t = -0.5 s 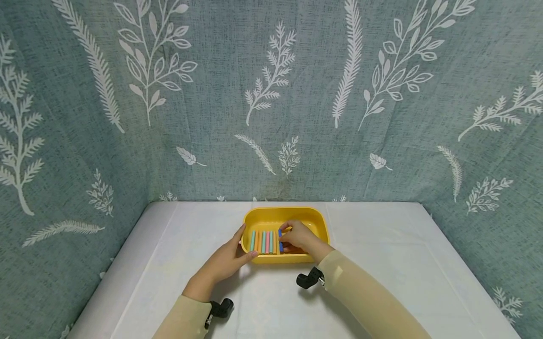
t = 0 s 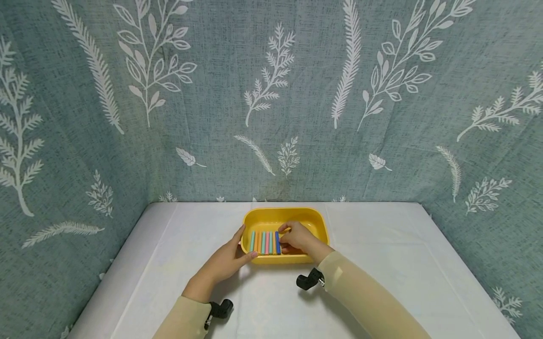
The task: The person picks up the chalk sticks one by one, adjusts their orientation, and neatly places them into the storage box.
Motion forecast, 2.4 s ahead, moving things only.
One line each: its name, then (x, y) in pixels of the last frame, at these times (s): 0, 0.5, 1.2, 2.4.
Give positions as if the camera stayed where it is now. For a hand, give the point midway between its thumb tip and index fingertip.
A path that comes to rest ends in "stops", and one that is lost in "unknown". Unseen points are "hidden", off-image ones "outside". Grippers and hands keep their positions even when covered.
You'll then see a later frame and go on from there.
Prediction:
right hand: (271, 236) (272, 235) (277, 229) (309, 229)

